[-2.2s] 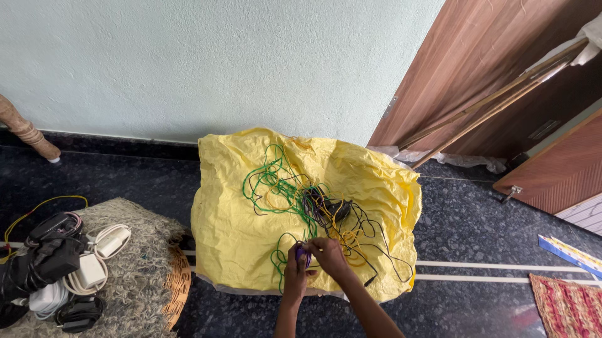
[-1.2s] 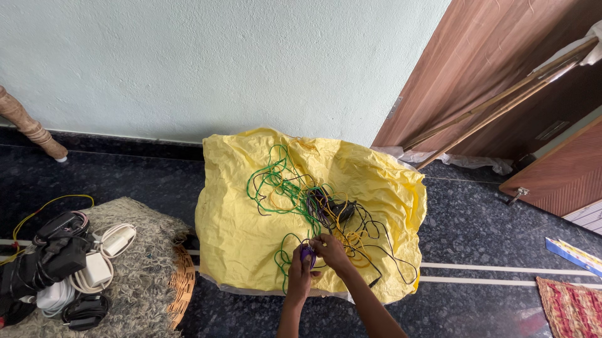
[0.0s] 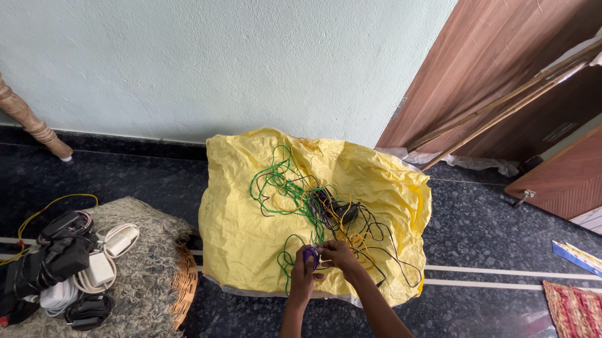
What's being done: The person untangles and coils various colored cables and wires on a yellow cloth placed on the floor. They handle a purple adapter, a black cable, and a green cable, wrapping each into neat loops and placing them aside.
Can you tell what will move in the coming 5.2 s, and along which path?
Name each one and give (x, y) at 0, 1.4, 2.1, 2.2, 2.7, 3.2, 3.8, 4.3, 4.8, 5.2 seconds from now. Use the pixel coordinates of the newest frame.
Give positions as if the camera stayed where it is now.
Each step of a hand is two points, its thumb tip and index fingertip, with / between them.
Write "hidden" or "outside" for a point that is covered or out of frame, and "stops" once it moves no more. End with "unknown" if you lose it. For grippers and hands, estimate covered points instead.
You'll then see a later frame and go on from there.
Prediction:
left hand: (310, 256)/(311, 246) (310, 257)/(310, 246) (311, 258)/(312, 247) (311, 257)/(311, 247) (315, 258)/(315, 249) (315, 256)/(312, 243) (319, 262)/(317, 248) (312, 258)/(312, 245) (311, 257)/(311, 242) (322, 266)/(315, 250)
right hand: (320, 249)/(319, 250) (328, 246)/(319, 248) (325, 258)/(324, 247) (324, 258)/(323, 247) (324, 257)/(328, 249) (324, 254)/(331, 249) (333, 247)/(329, 253) (339, 246)/(332, 247) (334, 247)/(332, 241) (330, 248)/(330, 247)

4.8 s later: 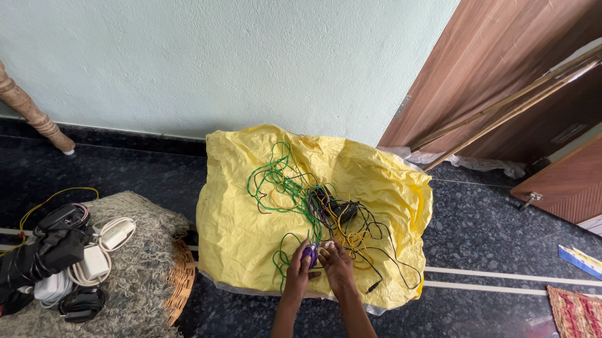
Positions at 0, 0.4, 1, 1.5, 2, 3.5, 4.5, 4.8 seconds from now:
purple adapter with wrapped cord: (310, 254) (311, 258) (315, 261) (314, 263) (310, 261) (229, 233) (142, 265) (145, 273)
left hand: (308, 255)/(309, 240) (319, 264)/(312, 247) (314, 256)/(313, 252) (304, 252)/(310, 252) (323, 261)/(313, 253) (219, 223)/(226, 208) (144, 266)/(149, 251) (142, 274)/(146, 260)
right hand: (332, 245)/(331, 239) (328, 246)/(328, 245) (328, 246)/(329, 245) (326, 247)/(326, 246) (327, 249)/(327, 247) (253, 237)/(253, 223) (137, 282)/(154, 275) (152, 280)/(160, 280)

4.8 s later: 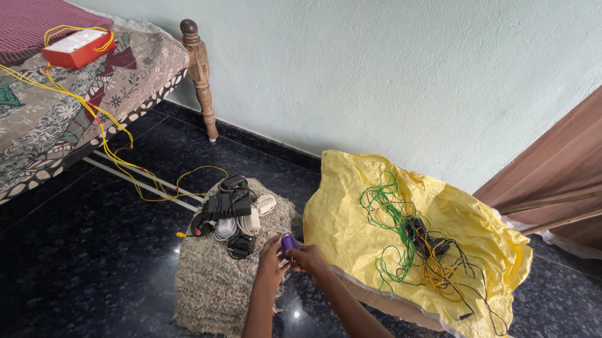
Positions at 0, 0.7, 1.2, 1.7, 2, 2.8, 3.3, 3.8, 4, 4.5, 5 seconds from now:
purple adapter with wrapped cord: (289, 244) (280, 230) (273, 223) (275, 225) (275, 222) (278, 229) stops
green cable: (390, 216) (390, 216) (390, 216) (390, 216) (390, 216) (390, 216) (390, 216) (390, 216) (390, 216) (390, 216) (409, 225)
left hand: (277, 245)/(279, 236) (262, 243)/(268, 241) (265, 230)/(269, 226) (271, 232)/(274, 227) (278, 242)/(279, 237) (286, 253)/(288, 244) (362, 257)/(357, 245) (410, 305)/(402, 282) (410, 305)/(401, 285) (403, 302)/(397, 296) (397, 303)/(394, 297)
right hand: (289, 252)/(289, 254) (278, 238)/(282, 245) (279, 228)/(277, 234) (283, 231)/(280, 237) (282, 234)/(282, 235) (306, 235)/(304, 232) (424, 266)/(425, 264) (438, 313)/(446, 293) (437, 315)/(441, 293) stops

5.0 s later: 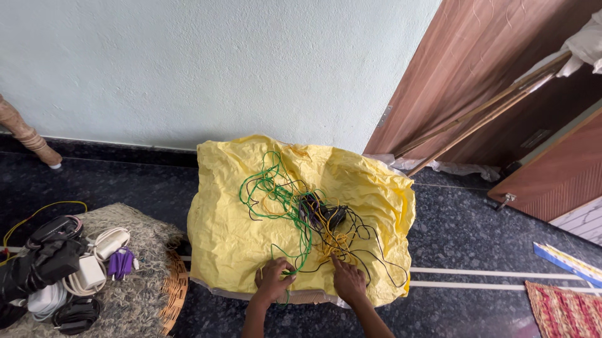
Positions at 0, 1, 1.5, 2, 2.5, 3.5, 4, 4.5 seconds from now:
thin black cable: (313, 212) (311, 249) (359, 192) (366, 159) (419, 122) (402, 43) (447, 62) (481, 90)
green cable: (280, 199) (274, 202) outside stops
left hand: (295, 279)/(292, 274) (282, 264)/(286, 266) (286, 254)/(283, 243) (369, 159)/(379, 169) (450, 77)/(488, 92) outside (386, 94)/(505, 32) (467, 164)/(575, 85)
right hand: (336, 272)/(334, 253) (299, 272)/(303, 271) (375, 190)/(366, 196) (373, 155)/(369, 163) (462, 108)/(444, 129) (481, 123)/(460, 128) outside outside

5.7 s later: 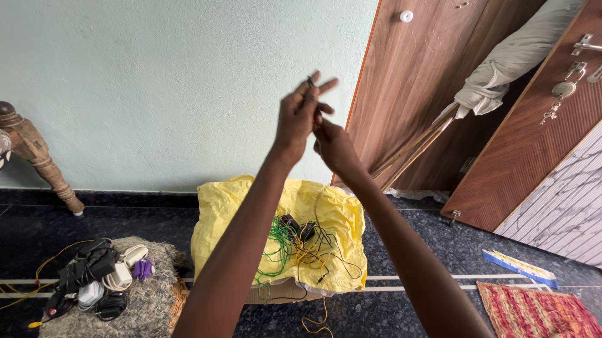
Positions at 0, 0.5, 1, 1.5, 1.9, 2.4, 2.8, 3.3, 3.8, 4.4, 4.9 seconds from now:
thin black cable: (315, 105) (292, 109) (330, 118) (364, 106) (370, 97) (323, 66) (319, 88) (360, 106) (368, 74) (308, 74) (332, 110)
left hand: (315, 89)/(315, 70) (295, 93)/(295, 78) (327, 120)/(335, 101) (362, 116)/(375, 107) (369, 86)/(391, 83) (329, 62)/(328, 36) (321, 87)/(325, 81) (356, 121)/(354, 131) (370, 68)/(387, 55) (326, 76)/(318, 49) (334, 119)/(330, 125)
right hand: (314, 125)/(312, 133) (313, 136)/(314, 141) (349, 107)/(352, 107) (380, 87)/(379, 90) (369, 100)/(362, 98) (331, 119)/(330, 121) (351, 125)/(348, 125) (389, 89)/(386, 90) (368, 91)/(354, 101) (339, 131)/(339, 133) (377, 95)/(374, 95)

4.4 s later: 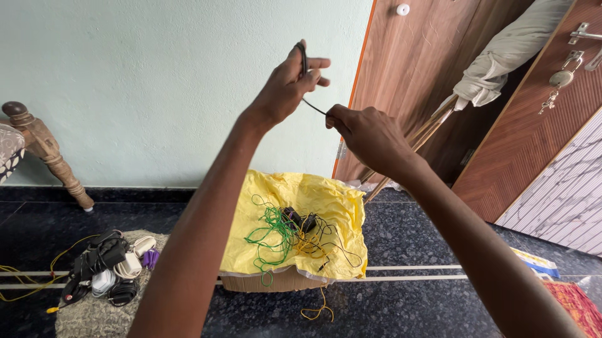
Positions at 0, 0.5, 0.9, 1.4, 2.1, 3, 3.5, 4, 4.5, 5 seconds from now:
thin black cable: (303, 68) (327, 103) (360, 99) (339, 70) (298, 95) (358, 112) (334, 86) (290, 96) (291, 105) (337, 134)
left hand: (319, 70)/(313, 43) (328, 111)/(325, 118) (362, 109)/(378, 98) (322, 48)/(372, 61) (317, 109)/(305, 98) (358, 121)/(375, 116) (323, 64)/(342, 52) (287, 76)/(303, 71) (303, 108)/(297, 100) (339, 146)/(330, 151)
right hand: (333, 123)/(334, 126) (370, 87)/(367, 88) (376, 90)/(374, 94) (334, 117)/(335, 110) (340, 124)/(332, 118) (379, 98)/(371, 92) (338, 127)/(341, 109) (311, 152)/(327, 148) (346, 134)/(355, 136) (377, 105)/(372, 104)

